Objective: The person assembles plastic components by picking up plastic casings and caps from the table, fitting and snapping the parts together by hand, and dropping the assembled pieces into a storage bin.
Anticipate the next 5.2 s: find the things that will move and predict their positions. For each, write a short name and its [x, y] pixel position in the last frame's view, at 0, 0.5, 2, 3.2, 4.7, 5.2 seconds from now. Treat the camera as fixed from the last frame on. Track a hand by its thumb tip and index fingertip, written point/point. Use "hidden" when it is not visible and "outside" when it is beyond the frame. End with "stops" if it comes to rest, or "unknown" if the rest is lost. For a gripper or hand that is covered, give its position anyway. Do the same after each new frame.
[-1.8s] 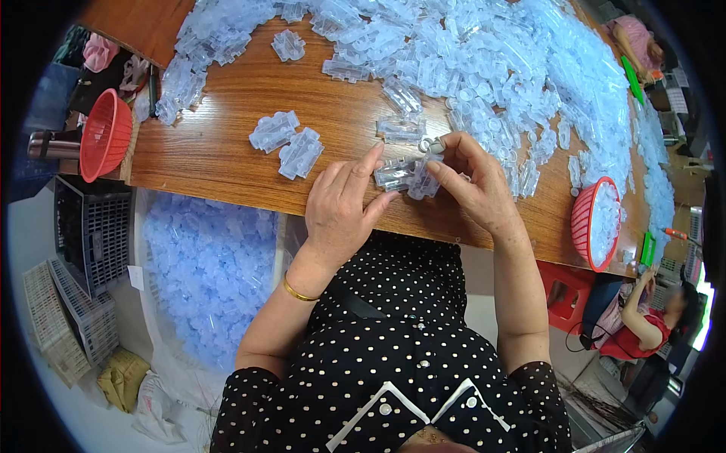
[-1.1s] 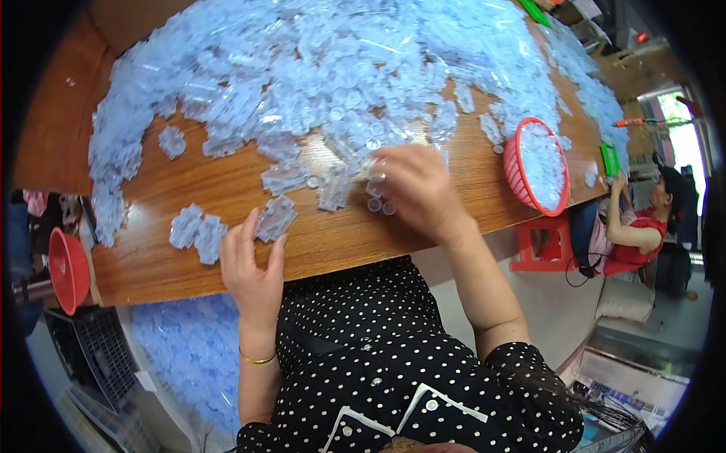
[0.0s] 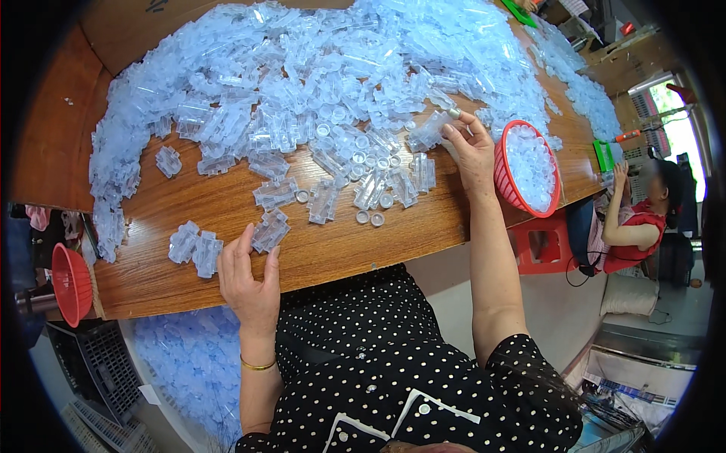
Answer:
clear plastic casing half: [270, 230] [270, 230] [292, 235] [283, 230] [304, 265] [305, 266]
clear plastic casing half: [429, 131] [412, 150] [285, 234] [275, 233] [297, 272] [296, 274]
left hand: [271, 248]/[250, 225] [269, 252]/[248, 227] [290, 255]/[245, 218] [252, 260]/[247, 228] [295, 309]/[270, 236] [300, 309]/[267, 231]
right hand: [445, 127]/[450, 111] [419, 138]/[412, 118] [287, 263]/[287, 229] [282, 258]/[285, 232] [314, 306]/[302, 270] [318, 307]/[302, 274]

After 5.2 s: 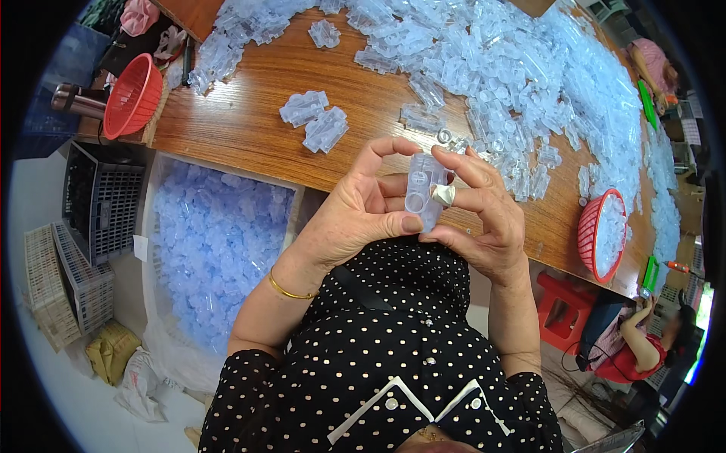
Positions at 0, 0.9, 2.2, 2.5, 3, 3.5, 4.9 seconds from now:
clear plastic casing half: [423, 194] [428, 189] [410, 179] [406, 178] [403, 176] [388, 163] [349, 146]
clear plastic casing half: [428, 193] [433, 189] [411, 178] [407, 177] [404, 175] [389, 162] [350, 145]
small round clear cap: hidden hidden [488, 192] [415, 178] hidden hidden hidden
left hand: [424, 223]/[415, 141] [426, 208]/[431, 142] [394, 194]/[399, 164] [396, 193]/[403, 166] [397, 190]/[402, 163] [385, 176]/[383, 142] [336, 181]/[348, 150]
right hand: [419, 237]/[435, 195] [415, 237]/[440, 176] [490, 199]/[496, 191] [420, 185]/[422, 170] [412, 188]/[416, 169] [405, 206]/[405, 165] [426, 145]/[426, 127]

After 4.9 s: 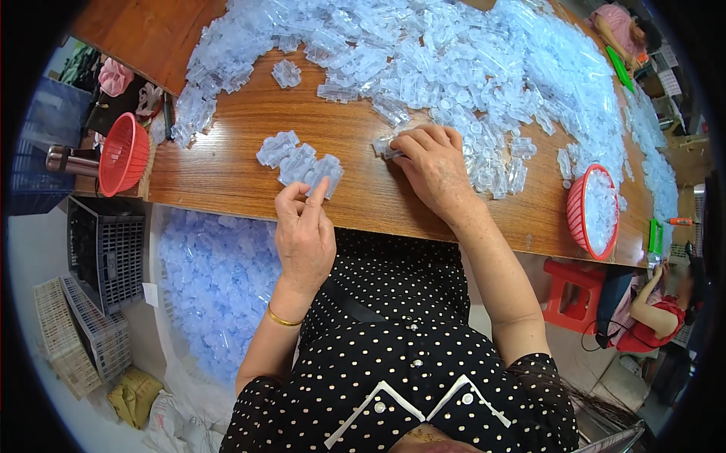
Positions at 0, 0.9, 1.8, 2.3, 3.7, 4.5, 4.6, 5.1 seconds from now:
clear plastic casing half: [324, 176] [292, 148] stops
clear plastic casing half: [326, 174] [292, 148] stops
clear plastic casing half: [389, 146] [390, 168] [379, 171] [367, 169] [364, 179] [364, 174] [359, 174] [361, 190]
clear plastic casing half: [523, 147] [521, 146] [528, 149] [466, 140] [365, 175] [365, 172] [360, 172] [363, 188]
left hand: [319, 209]/[325, 179] [376, 188]/[370, 157] [367, 191]/[356, 158] [359, 193]/[348, 168] [357, 197]/[350, 168] [358, 191]/[347, 168] [354, 196]/[346, 171] [355, 209]/[353, 157]
right hand: [398, 160]/[395, 144] [526, 152]/[534, 138] [533, 149]/[536, 144] [465, 150]/[472, 141] [383, 180]/[378, 161] [385, 188]/[376, 171] [367, 210]/[366, 178] [372, 218]/[375, 187]

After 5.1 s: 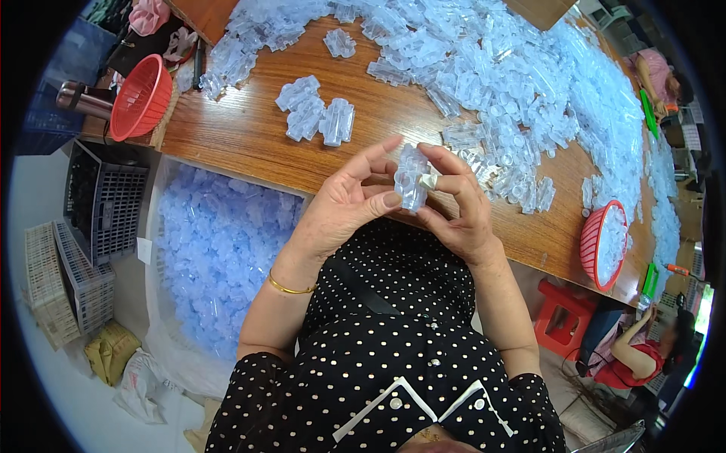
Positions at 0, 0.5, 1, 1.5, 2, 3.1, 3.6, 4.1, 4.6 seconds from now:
clear plastic casing half: [411, 179] [420, 199] [426, 207] [430, 208] [436, 208] [420, 214] [390, 174] [388, 163] [397, 168]
clear plastic casing half: [414, 178] [424, 197] [431, 207] [435, 208] [439, 208] [422, 214] [390, 174] [388, 163] [397, 168]
small round clear cap: hidden hidden hidden hidden hidden hidden hidden [490, 195] [433, 175]
left hand: [400, 197]/[401, 144] [419, 225]/[418, 158] [427, 236]/[425, 164] [430, 241]/[430, 164] [436, 241]/[438, 166] [421, 243]/[427, 173] [386, 191]/[383, 163] [388, 178]/[381, 151] [387, 181]/[388, 153]
right hand: [408, 210]/[421, 180] [420, 231]/[435, 187] [425, 244]/[439, 192] [427, 247]/[443, 195] [429, 250]/[443, 215] [431, 240]/[430, 205] [447, 179]/[451, 161] [499, 199]/[505, 189] [439, 179]/[442, 170]

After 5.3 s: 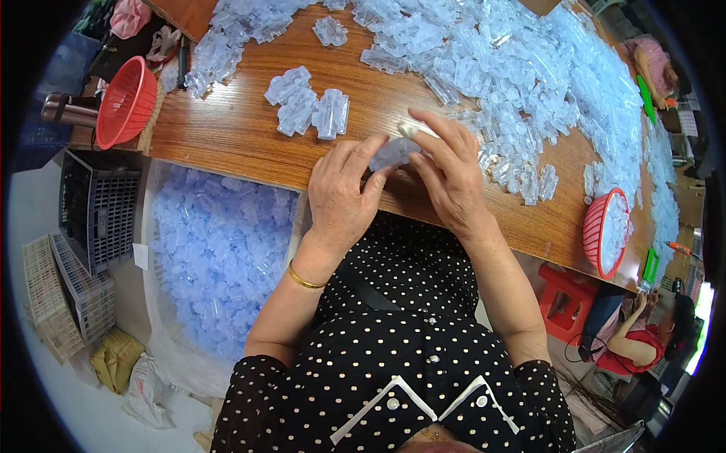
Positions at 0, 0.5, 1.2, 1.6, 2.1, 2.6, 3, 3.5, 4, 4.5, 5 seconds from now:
clear plastic casing half: [331, 114] [331, 114] [331, 114] [299, 144] [224, 274] hidden hidden hidden hidden hidden hidden
clear plastic casing half: [331, 114] [331, 114] [331, 114] [299, 144] [224, 274] hidden hidden hidden hidden hidden hidden
clear plastic casing half: [392, 153] [390, 158] [382, 168] [318, 164] [233, 278] hidden hidden hidden hidden hidden hidden
clear plastic casing half: [392, 153] [390, 158] [382, 168] [318, 164] [233, 278] hidden hidden hidden hidden hidden hidden
assembled clear plastic casing: [288, 86] [288, 86] [288, 86] [275, 109] [218, 266] hidden hidden hidden hidden hidden hidden
assembled clear plastic casing: [297, 111] [297, 111] [289, 128] [285, 137] [223, 270] hidden hidden hidden hidden hidden hidden
clear plastic casing half: [330, 32] [330, 32] [330, 32] [330, 32] [330, 32] [330, 32] [330, 32] [328, 57] [326, 82] hidden hidden
bunch of clear plastic casings: hidden hidden hidden hidden hidden hidden [388, 46] [390, 35] [369, 78] [305, 91] [301, 91]
clear plastic casing half: hidden hidden hidden hidden hidden hidden hidden hidden hidden [361, 112] [416, 151]
left hand: [386, 172]/[382, 143] [391, 177]/[374, 149] [346, 143]/[329, 91] [307, 131]/[292, 115] [204, 266]/[217, 243] [191, 267]/[198, 267] [198, 179]/[199, 166] [413, 45]/[392, 15] [362, 108]/[350, 67] [323, 138]/[312, 102] [382, 167]/[389, 141]
right hand: [403, 162]/[402, 139] [404, 168]/[397, 142] [401, 180]/[385, 153] [330, 172]/[310, 118] [246, 286]/[206, 261] [319, 272]/[292, 249] [406, 156]/[396, 130] [442, 148]/[439, 120] [436, 164]/[432, 138] [384, 150]/[372, 129] [415, 184]/[416, 160]

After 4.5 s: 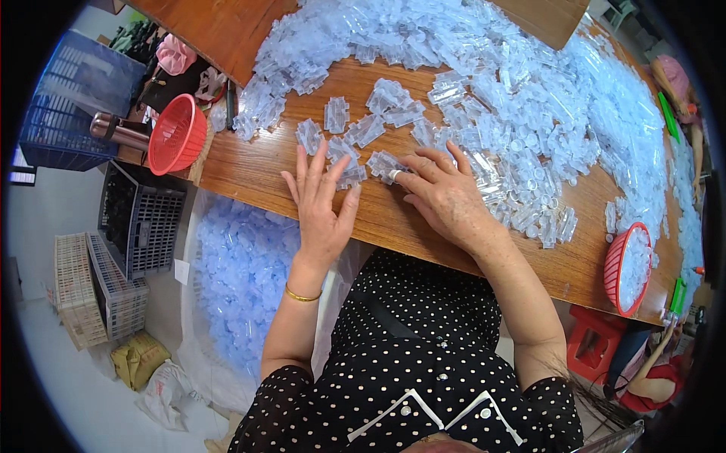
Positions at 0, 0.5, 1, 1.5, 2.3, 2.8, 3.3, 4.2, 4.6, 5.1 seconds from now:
clear plastic casing half: hidden hidden [439, 197] [437, 197] [427, 193] [422, 191] [427, 191] [427, 201] stops
clear plastic casing half: [388, 168] [436, 201] [497, 225] stops
clear plastic casing half: hidden [443, 146] [443, 146] [443, 146] [443, 146] [443, 146] [449, 148] [437, 160] [426, 158] [437, 149]
left hand: [357, 187]/[347, 155] [410, 214]/[415, 191] [417, 206]/[429, 184] [420, 215]/[431, 182] [424, 220]/[415, 160] [417, 211]/[413, 170] [422, 211]/[415, 165] [439, 199]/[426, 159] [433, 198]/[418, 165] [431, 220]/[420, 174]
right hand: [412, 198]/[401, 179] [440, 229]/[440, 208] [492, 232]/[499, 208] [478, 219]/[483, 197] [482, 216]/[487, 203] [477, 202]/[479, 191] [455, 167]/[449, 127] [443, 138]/[435, 126] [446, 165]/[443, 151] [456, 159]/[452, 142]

